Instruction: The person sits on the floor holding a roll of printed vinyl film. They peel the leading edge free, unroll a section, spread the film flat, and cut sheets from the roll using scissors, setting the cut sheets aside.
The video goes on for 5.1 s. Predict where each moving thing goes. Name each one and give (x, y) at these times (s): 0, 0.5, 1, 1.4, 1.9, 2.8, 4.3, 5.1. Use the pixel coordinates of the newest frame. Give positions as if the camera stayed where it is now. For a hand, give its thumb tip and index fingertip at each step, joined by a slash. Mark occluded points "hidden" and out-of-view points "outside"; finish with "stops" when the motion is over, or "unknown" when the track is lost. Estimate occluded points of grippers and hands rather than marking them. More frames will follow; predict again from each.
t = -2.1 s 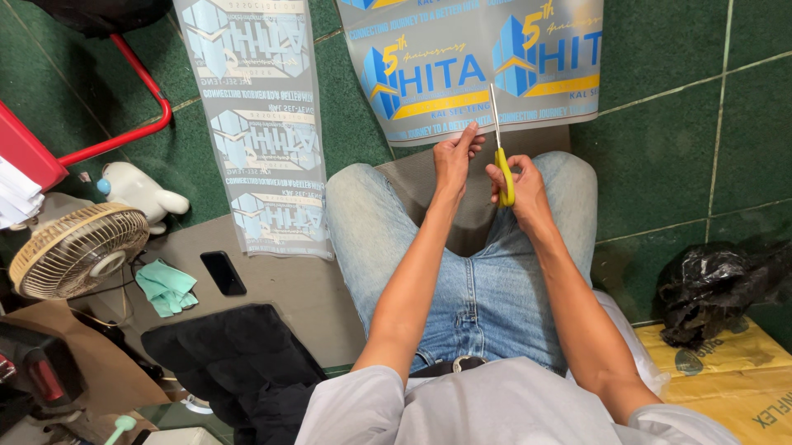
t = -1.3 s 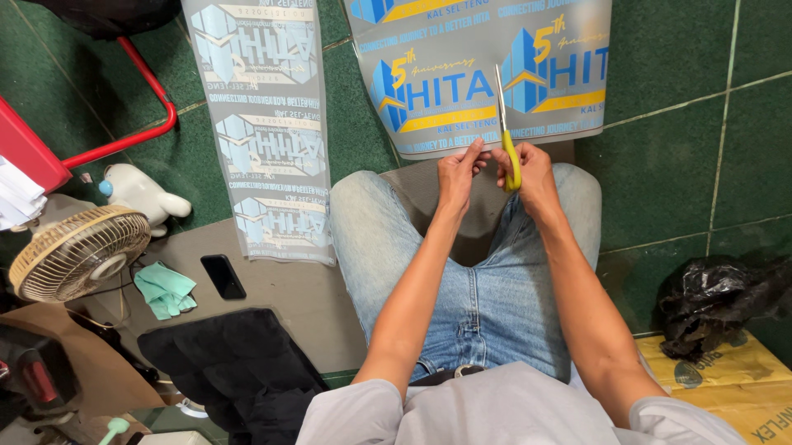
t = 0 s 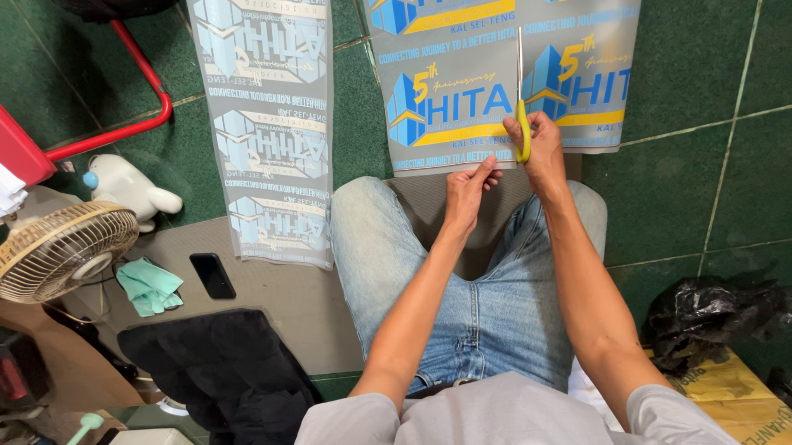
yellow-handled scissors: (521, 106) (528, 89) (530, 67) (534, 51) (537, 20) outside hidden hidden
roll of printed vinyl film: (577, 74) (582, 71) (586, 65) (591, 60) (595, 58) (606, 31) (565, 20) (581, 70)
printed vinyl film sheet: (445, 84) (450, 87) (451, 88) (454, 87) (458, 89) (462, 78) (485, 76) (423, 62)
left hand: (494, 156)/(502, 169) (498, 162)/(506, 175) (498, 169)/(508, 180) (499, 174)/(509, 184) (505, 181)/(516, 189) (509, 189)/(520, 199) (529, 218)/(538, 228) (364, 230)/(372, 234)
right hand: (506, 118)/(519, 128) (512, 102)/(523, 113) (516, 84)/(530, 93) (519, 67)/(535, 76) (521, 36)/(535, 46) outside unknown

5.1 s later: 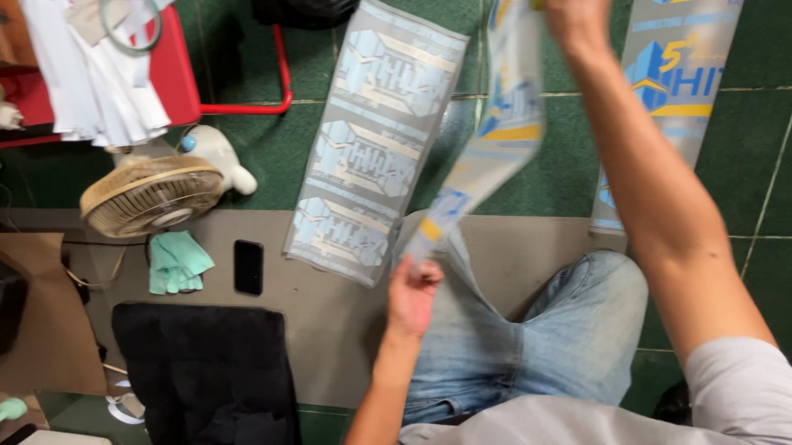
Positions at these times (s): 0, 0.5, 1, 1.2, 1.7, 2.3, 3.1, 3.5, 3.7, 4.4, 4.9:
yellow-handled scissors: hidden (500, 76) (604, 220) (636, 211) (670, 193) (678, 177) (662, 179) (647, 173) (657, 180) (658, 199) (667, 201)
roll of printed vinyl film: (674, 80) (674, 80) (674, 80) (674, 80) (674, 80) (665, 167) (658, 167) (658, 156) (670, 156) (697, 163) (769, 172)
printed vinyl film sheet: (505, 130) (387, 142) (348, 116) (337, 118) (362, 134) (371, 152) (353, 126) stops
left hand: (407, 260)/(414, 266) (318, 233)/(321, 237) (307, 223)/(308, 225) (279, 237)/(274, 242) (285, 263)/(277, 264) (294, 274)/(284, 276) (301, 235)/(313, 240) (530, 176)/(521, 169) (577, 172)/(547, 156) (604, 170)/(567, 138) (662, 193)/(655, 158)

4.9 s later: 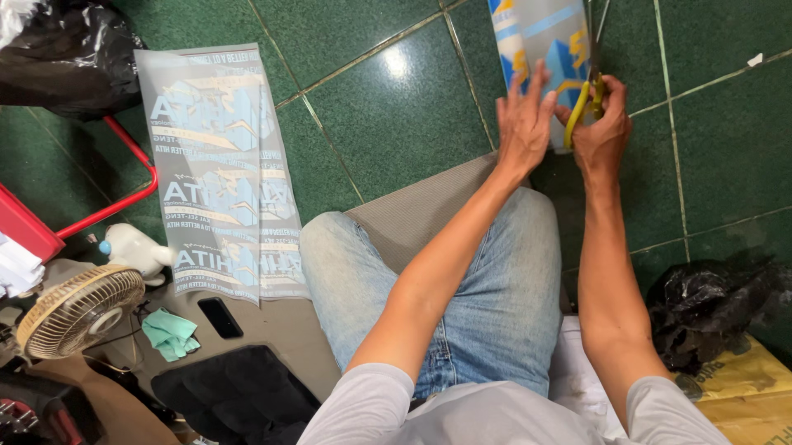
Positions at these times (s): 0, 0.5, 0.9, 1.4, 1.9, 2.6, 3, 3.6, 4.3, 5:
yellow-handled scissors: (590, 82) (632, 64) (655, 69) (623, 82) (628, 84) (551, 55) (567, 70) (573, 83) (578, 83) (586, 79)
roll of printed vinyl film: (541, 68) (518, 42) (487, 66) (414, 81) (386, 86) (321, 92) (317, 96) (311, 108) (308, 105) (285, 106)
left hand: (559, 86)/(542, 48) (557, 100)/(509, 43) (504, 87)/(461, 59) (431, 81)/(430, 75) (414, 95)/(397, 81) (349, 79)/(324, 69) (340, 85)/(313, 74) (350, 117)/(314, 99) (424, 165)/(438, 167) (415, 141)/(424, 138)
right hand: (553, 107)/(601, 81) (587, 98)/(646, 64) (622, 87)/(655, 64) (586, 103)/(614, 79) (589, 103)/(625, 78) (523, 75)/(546, 50) (538, 89)/(564, 68) (544, 99)/(569, 80) (547, 97)/(570, 79) (551, 94)/(574, 75)

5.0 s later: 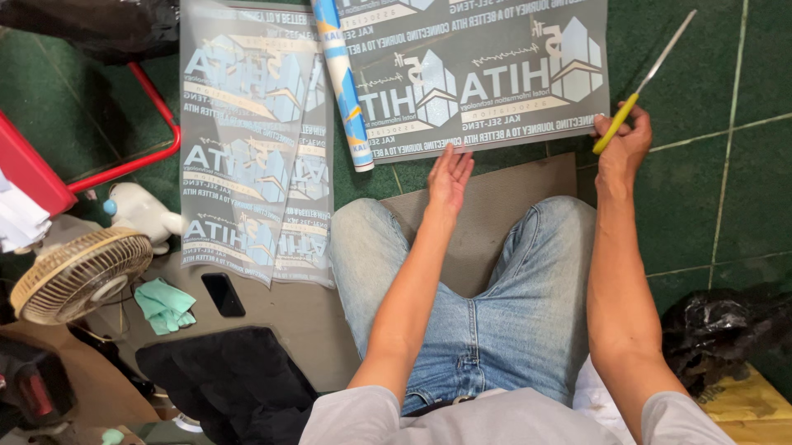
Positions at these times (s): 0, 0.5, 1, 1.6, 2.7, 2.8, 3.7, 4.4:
yellow-handled scissors: (634, 98) (627, 106) (508, 210) (488, 213) (487, 204) (487, 203) (488, 200) (488, 185)
roll of printed vinyl film: (344, 82) (345, 83) (352, 106) (361, 117) (364, 122) stops
left hand: (450, 136)/(456, 135) (447, 137)/(455, 136) (456, 138)/(460, 140) (467, 140)/(468, 149) (471, 144)/(478, 148) stops
right hand: (596, 108)/(622, 92) (588, 112)/(614, 99) (500, 224)/(492, 215) (478, 223)/(474, 217) (470, 218)/(475, 205) (470, 218)/(475, 205) (471, 216)/(475, 203) (471, 197)/(485, 193)

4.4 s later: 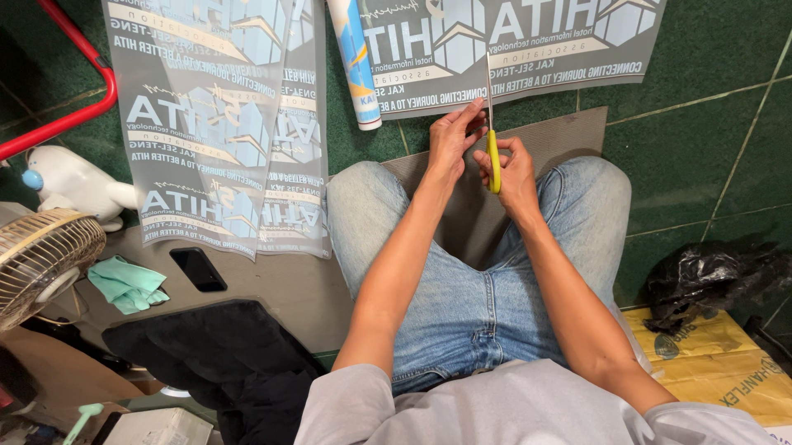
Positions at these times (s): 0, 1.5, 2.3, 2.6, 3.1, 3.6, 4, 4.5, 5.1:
yellow-handled scissors: (493, 136) (497, 107) (500, 93) (499, 90) (500, 85) (499, 78) (498, 64) (497, 50) (498, 36)
left hand: (482, 91)/(487, 96) (484, 91)/(487, 108) (480, 97)/(488, 108) (470, 94)/(474, 105) (463, 95)/(468, 105) (466, 99)/(472, 110) (466, 101)/(471, 114) stops
right hand: (474, 150)/(488, 145) (480, 120)/(492, 117) (483, 108)/(494, 106) (480, 115)/(494, 100) (482, 104)/(495, 96) (485, 97)/(496, 89) (488, 85)/(497, 77) (485, 71)/(495, 61) (487, 55)/(496, 48)

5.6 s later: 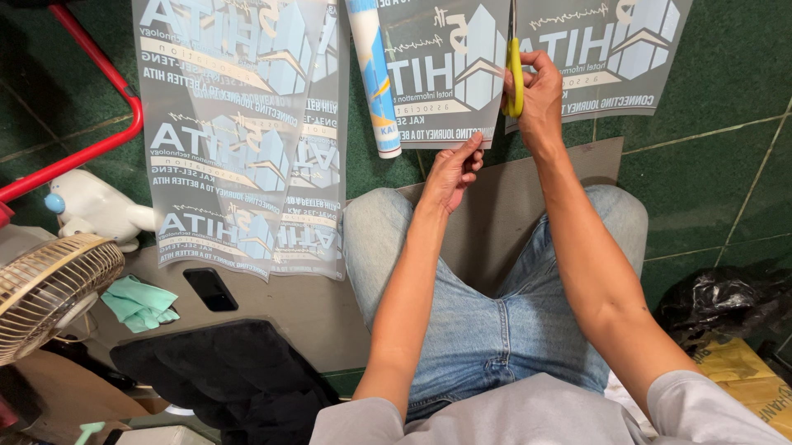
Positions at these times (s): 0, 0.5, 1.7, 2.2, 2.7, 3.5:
yellow-handled scissors: (515, 52) (517, 38) (523, 1) outside outside outside
roll of printed vinyl film: (376, 77) (377, 74) (375, 59) (375, 54) (373, 46) (373, 44)
left hand: (480, 130)/(484, 144) (479, 133)/(482, 148) (477, 139)/(480, 151) (477, 144)/(479, 154) (476, 147)/(477, 156) (474, 151)/(476, 161)
right hand: (500, 60)/(509, 53) (503, 50)/(511, 43) outside outside outside outside

